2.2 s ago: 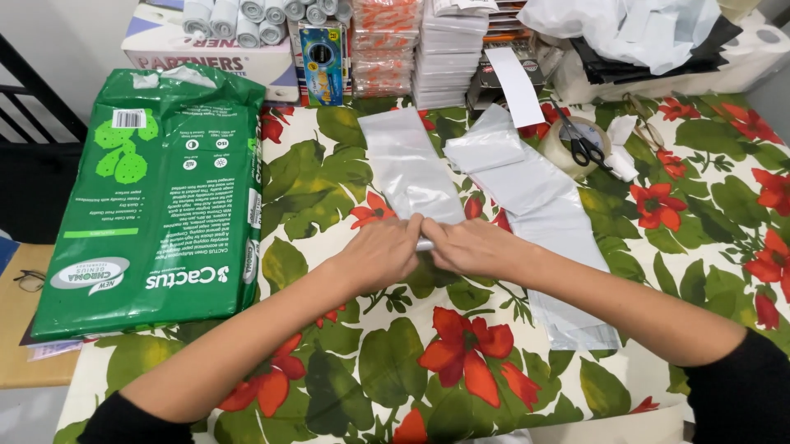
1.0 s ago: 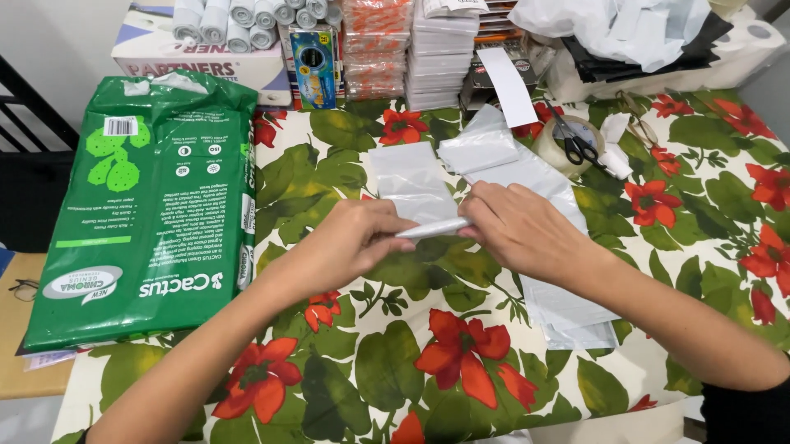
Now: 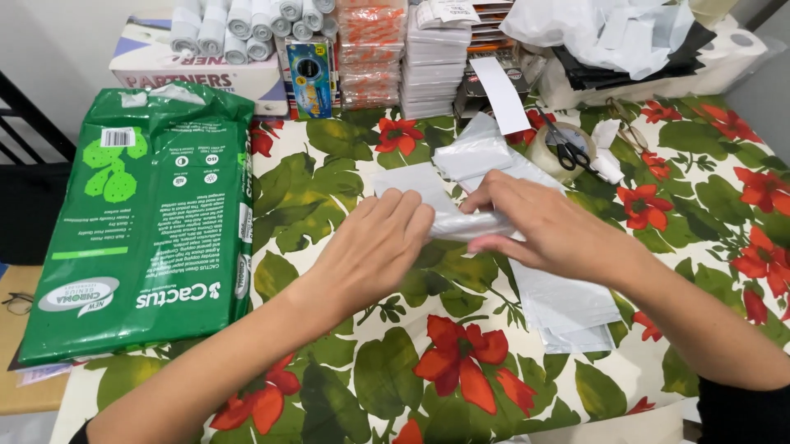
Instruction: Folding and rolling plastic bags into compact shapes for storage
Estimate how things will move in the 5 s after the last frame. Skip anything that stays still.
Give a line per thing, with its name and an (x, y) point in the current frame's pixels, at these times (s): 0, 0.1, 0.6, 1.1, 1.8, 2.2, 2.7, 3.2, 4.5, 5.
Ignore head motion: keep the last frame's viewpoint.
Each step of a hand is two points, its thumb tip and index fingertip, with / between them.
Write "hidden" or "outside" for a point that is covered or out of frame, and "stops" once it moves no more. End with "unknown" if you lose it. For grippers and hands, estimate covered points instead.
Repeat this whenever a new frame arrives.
translucent white plastic bag: (438, 212) (440, 214) (441, 220) (434, 219) (396, 178) (389, 186) (397, 191) (395, 193) (393, 191) (388, 189)
left hand: (422, 229)/(415, 222) (408, 226)/(407, 222) (416, 228)/(410, 229) (428, 244)/(403, 188) (366, 124)/(366, 116) (368, 157)/(363, 136) (397, 207)/(398, 188) (394, 201)/(396, 184) (394, 201)/(396, 184) (395, 265)/(396, 257)
right hand: (467, 250)/(471, 210) (487, 241)/(477, 188) (475, 233)/(467, 205) (458, 199)/(459, 190) (416, 243)/(414, 243) (412, 253)/(410, 249) (413, 263)/(409, 258) (413, 268)/(413, 259) (411, 255)/(413, 254) (414, 255)/(413, 254)

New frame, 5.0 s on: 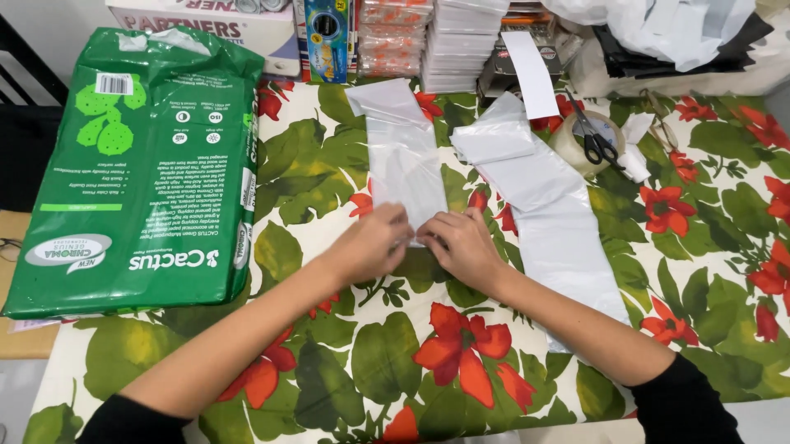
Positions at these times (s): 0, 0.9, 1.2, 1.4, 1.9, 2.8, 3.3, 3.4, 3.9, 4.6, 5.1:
left hand: (402, 248)/(403, 240) (393, 251)/(397, 245) (394, 247)/(394, 250) (394, 244)/(394, 245) (384, 243)/(401, 241) (385, 240)/(399, 233) (378, 238)/(402, 235) (380, 236)/(402, 233) (391, 246)/(399, 234) (387, 232)/(401, 228) (384, 234)/(395, 233)
right hand: (423, 240)/(422, 238) (446, 242)/(447, 241) (446, 241)/(445, 240) (447, 238)/(446, 239) (446, 232)/(442, 228) (444, 232)/(443, 230) (445, 226)/(442, 224) (446, 226)/(442, 221) (446, 231)/(444, 226) (447, 227)/(448, 224) (451, 221)/(453, 221)

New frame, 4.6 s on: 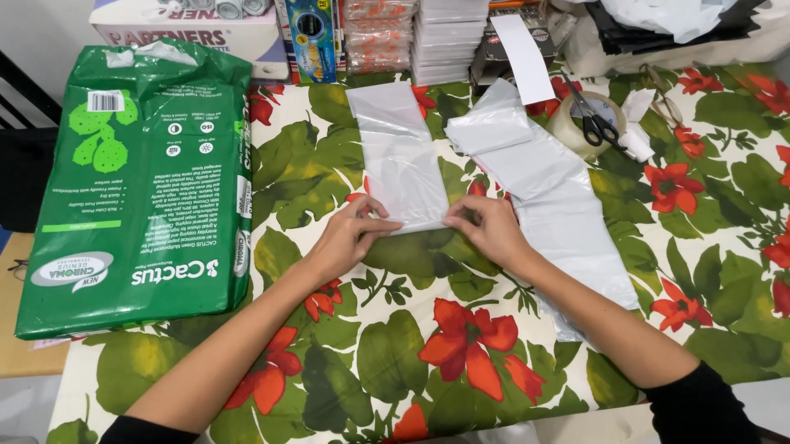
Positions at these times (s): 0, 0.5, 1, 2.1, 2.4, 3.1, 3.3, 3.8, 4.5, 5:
translucent white plastic bag: (400, 158) (400, 157) (396, 159) (418, 203) (441, 218) (458, 230) (458, 239) (472, 231) (462, 225) (462, 237)
left hand: (385, 231)/(399, 226) (382, 233)/(393, 231) (394, 244)/(393, 232) (421, 234)/(420, 215) (424, 234)/(416, 210) (436, 232)/(415, 214) (438, 253)/(418, 236) (447, 238)/(436, 215) (440, 240)/(423, 227) (414, 231)/(422, 226)
right hand: (446, 222)/(446, 219) (449, 216)/(451, 215) (430, 228)/(427, 222) (456, 223)/(464, 214) (463, 237)/(465, 223) (473, 245)/(468, 217) (479, 240)/(473, 212) (476, 247)/(474, 230) (474, 210)/(505, 206) (471, 251)/(478, 232)

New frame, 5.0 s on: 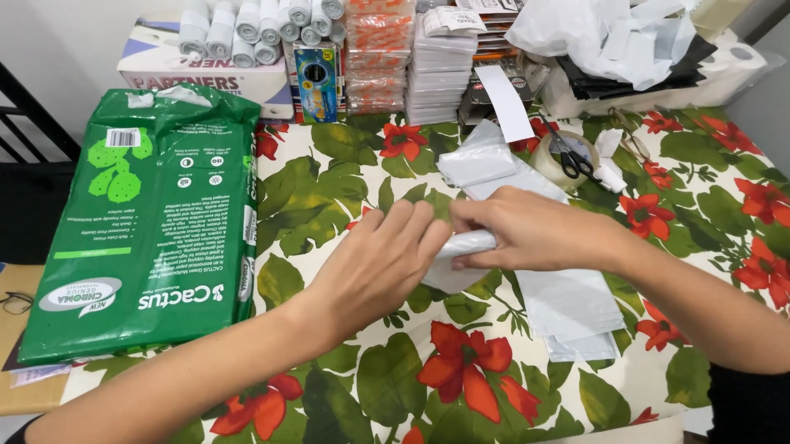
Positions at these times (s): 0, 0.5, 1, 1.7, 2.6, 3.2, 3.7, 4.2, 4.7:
translucent white plastic bag: (454, 250) (439, 240) (452, 236) (453, 235) (471, 248) (465, 251) (455, 264) (454, 252) (454, 243)
left hand: (412, 244)/(419, 240) (427, 227)/(403, 222) (438, 222)/(429, 196) (444, 249)/(425, 234) (451, 234)/(440, 234) (436, 236)/(433, 243) (450, 274)/(429, 264) (441, 248)/(425, 220) (467, 225)/(441, 204)
right hand: (463, 264)/(469, 246) (458, 253)/(459, 181) (468, 217)/(480, 195) (479, 217)/(483, 214) (479, 257)/(474, 252) (479, 256)/(485, 245) (487, 244)/(497, 243) (482, 248)/(479, 248) (470, 234)/(478, 234)

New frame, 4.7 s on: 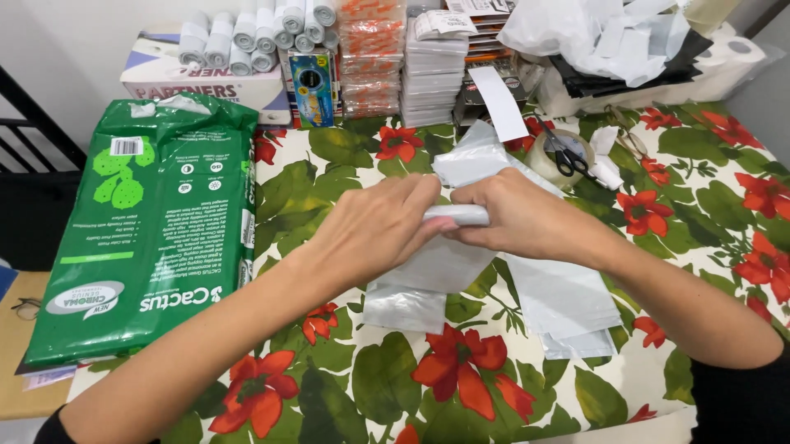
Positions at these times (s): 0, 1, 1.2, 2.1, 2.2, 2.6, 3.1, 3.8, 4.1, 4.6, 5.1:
translucent white plastic bag: (439, 241) (444, 261) (443, 259) (438, 243) (438, 240) (450, 232) (461, 231) (444, 229) (438, 230) (444, 256) (461, 255)
left hand: (449, 222)/(425, 203) (434, 232)/(422, 223) (403, 207)/(420, 171) (439, 244)/(411, 221) (441, 246)/(411, 223) (449, 248)/(420, 226) (429, 224)/(420, 226) (418, 242)/(396, 226) (428, 246)/(394, 240) (439, 265)/(426, 247) (436, 253)/(433, 234)
right hand: (457, 231)/(465, 231) (455, 249)/(454, 206) (458, 236)/(468, 222) (445, 240)/(457, 220) (443, 248)/(456, 223) (480, 211)/(481, 205) (475, 242)/(471, 233) (500, 232)/(470, 199) (484, 230)/(449, 179) (446, 270)/(456, 236) (458, 259)/(461, 252)

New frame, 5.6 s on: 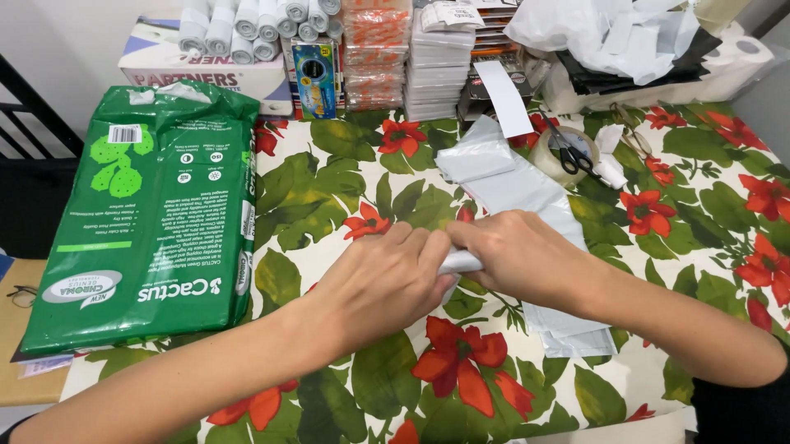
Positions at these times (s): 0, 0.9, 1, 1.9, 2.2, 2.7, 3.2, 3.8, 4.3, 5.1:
translucent white plastic bag: (453, 263) (444, 270) (440, 271) (444, 273) (440, 253) (450, 247) (455, 242) (450, 234) (450, 237) (450, 225)
left hand: (440, 269)/(424, 257) (436, 283)/(415, 274) (437, 276)/(418, 252) (414, 256)/(405, 261) (427, 261)/(404, 256) (429, 256)/(420, 225) (432, 250)/(418, 246) (441, 252)/(412, 218) (432, 203)/(460, 188) (443, 216)/(418, 212)
right hand: (461, 269)/(466, 255) (446, 269)/(468, 254) (453, 272)/(470, 258) (468, 298)/(472, 260) (441, 259)/(459, 224) (454, 256)/(456, 245) (462, 246)/(474, 236) (474, 251)/(488, 259) (451, 245)/(464, 246) (482, 229)/(493, 220)

